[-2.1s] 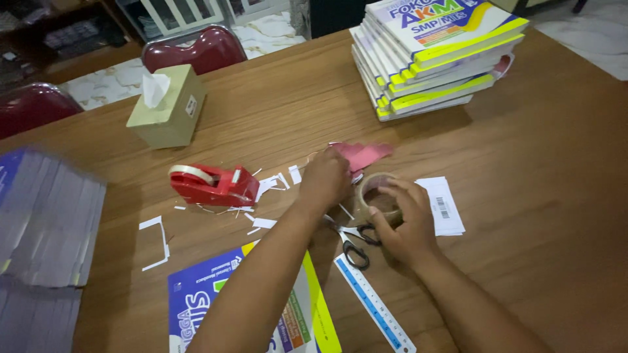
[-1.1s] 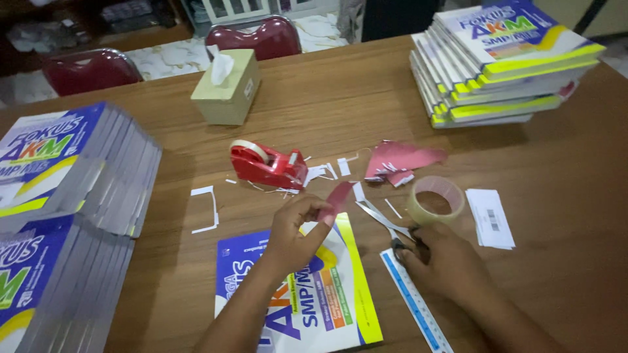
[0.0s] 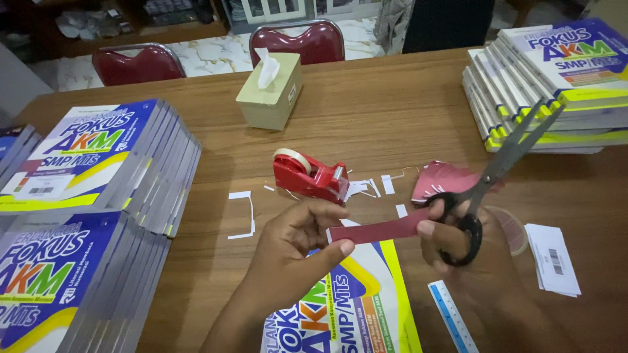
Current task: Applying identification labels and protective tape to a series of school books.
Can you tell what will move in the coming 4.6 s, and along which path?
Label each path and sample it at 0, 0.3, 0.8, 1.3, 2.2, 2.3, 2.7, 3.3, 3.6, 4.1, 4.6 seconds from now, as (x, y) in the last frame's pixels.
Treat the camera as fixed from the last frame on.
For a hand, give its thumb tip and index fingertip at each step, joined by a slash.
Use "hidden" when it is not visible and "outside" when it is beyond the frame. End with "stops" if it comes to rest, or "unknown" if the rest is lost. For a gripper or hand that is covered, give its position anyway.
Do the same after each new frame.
black-handled scissors: (486, 181) (487, 183) (400, 235) (425, 222) (473, 206) (474, 205) (432, 230) (365, 265) stops
pink paper strip: (378, 230) (383, 226) (355, 227) (359, 300) (362, 237) (364, 236) (325, 232) (318, 225) (321, 229) stops
left hand: (347, 250)/(346, 217) (330, 229)/(332, 211) (333, 226)/(330, 204) (373, 262)/(351, 192) (380, 263)/(369, 224) (388, 269)/(378, 233) (356, 242)/(346, 236) (347, 231)/(342, 227) (351, 237)/(346, 232) stops
right hand: (424, 229)/(433, 217) (430, 231)/(438, 217) (371, 282)/(376, 267) (388, 262)/(394, 248) (417, 245)/(419, 235) (417, 246)/(415, 236) (384, 274)/(388, 254) (349, 303)/(344, 281) (356, 302)/(347, 284) (358, 301)/(351, 285) (353, 298)/(360, 297)

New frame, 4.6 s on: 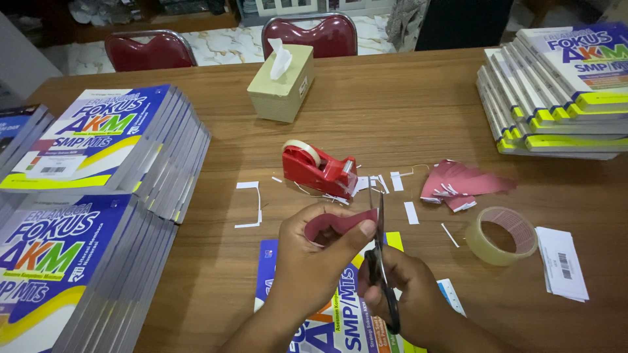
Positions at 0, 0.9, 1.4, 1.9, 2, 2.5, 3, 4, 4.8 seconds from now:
black-handled scissors: (379, 257) (390, 222) (374, 225) (364, 227) (362, 215) stops
pink paper strip: (336, 222) (335, 217) (334, 216) (362, 252) (369, 276) outside outside (364, 352) outside
blue and white ruler: (450, 295) (450, 295) (450, 295) (450, 295) (450, 295) (480, 348) outside (417, 303) (420, 346)
left hand: (367, 231)/(359, 226) (363, 228)/(358, 219) (334, 221)/(339, 202) (362, 272)/(356, 255) (373, 296)/(369, 284) outside outside/(361, 351) outside/(363, 343) outside/(368, 338)
right hand: (363, 290)/(368, 289) (375, 254)/(374, 222) (396, 253)/(403, 220) (395, 235)/(402, 224) (417, 249)/(422, 242) outside outside (439, 324)/(438, 299) outside/(444, 338)

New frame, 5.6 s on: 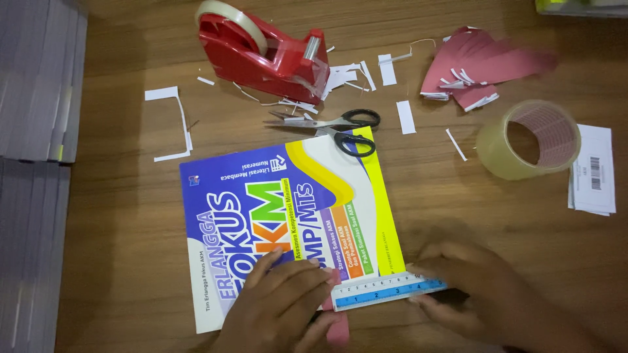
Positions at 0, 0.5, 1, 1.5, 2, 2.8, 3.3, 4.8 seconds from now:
pink paper strip: (335, 309) (329, 315) (329, 314) (332, 313) (332, 311) (327, 281) (324, 278) (320, 331)
blue and white ruler: (390, 289) (390, 289) (390, 290) (391, 289) (416, 226) (424, 229) stops
left hand: (336, 319)/(336, 286) (334, 321)/(333, 284) (331, 320)/(334, 282) (334, 319)/(333, 285) (335, 325)/(327, 295) (321, 291)/(330, 283) (321, 285)/(326, 279) (314, 339)/(313, 308)
right hand: (423, 306)/(409, 271) (430, 309)/(413, 270) (428, 312)/(413, 271) (428, 306)/(409, 270) (434, 254)/(442, 211) (292, 38)/(301, 51) (287, 28)/(293, 38) (366, 226)/(360, 217)

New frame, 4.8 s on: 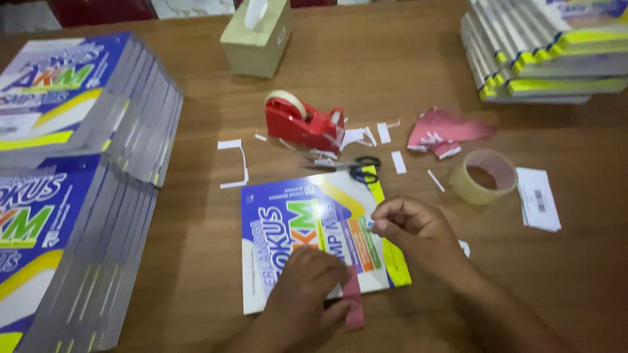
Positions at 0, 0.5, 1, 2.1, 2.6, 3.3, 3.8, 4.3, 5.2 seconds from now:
wide clear tape roll: (484, 176) (484, 176) (484, 176) (484, 176) (484, 176) (484, 176) (479, 175) (438, 184) (416, 203)
Fokus AKM school book: (321, 238) (321, 238) (321, 238) (321, 238) (321, 238) (321, 238) (321, 240) (328, 248) (326, 245)
left hand: (348, 306)/(348, 281) (349, 305)/(348, 278) (350, 306)/(349, 279) (353, 309)/(357, 279) outside (305, 311)/(299, 317) (316, 214)/(294, 174) (381, 190)/(371, 218) (366, 198)/(365, 156)
right hand: (380, 229)/(376, 224) (371, 279)/(362, 278) (368, 280)/(360, 252) (363, 283)/(370, 252) (377, 267)/(375, 256) (368, 273)/(367, 264) (465, 206)/(474, 185) (444, 212)/(448, 208) (422, 243)/(422, 224)

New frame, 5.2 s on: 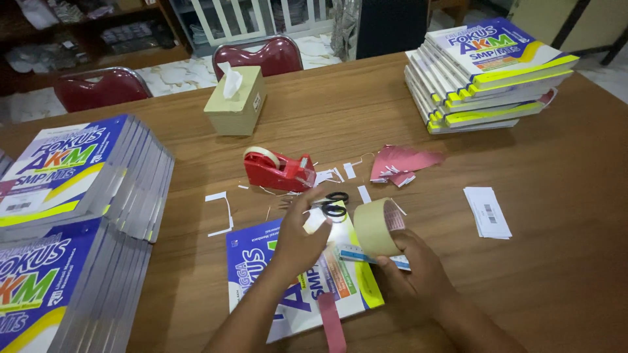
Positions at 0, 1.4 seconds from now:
wide clear tape roll: (380, 227) (350, 291)
left hand: (328, 227)/(324, 191) (324, 258)/(321, 259)
right hand: (382, 260)/(381, 245) (385, 317)/(365, 275)

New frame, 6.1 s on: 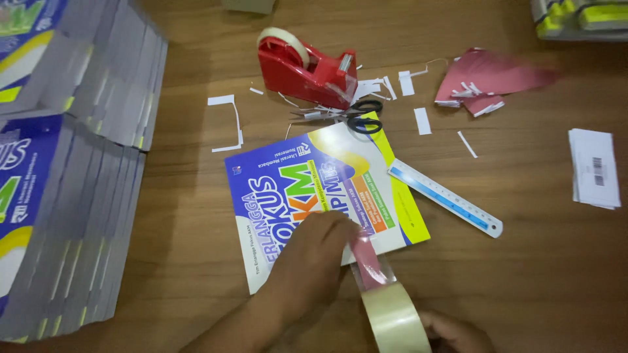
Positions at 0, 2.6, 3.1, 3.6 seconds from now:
pink paper strip: (367, 263) (368, 265) (365, 275) (361, 280)
wide clear tape roll: (395, 319) (374, 321) (380, 325) (377, 318)
left hand: (347, 256)/(359, 230) (345, 302)/(366, 257) (339, 316)/(373, 273) (338, 324)/(366, 261)
right hand: outside/(400, 325) outside/(380, 345) outside outside/(383, 348)

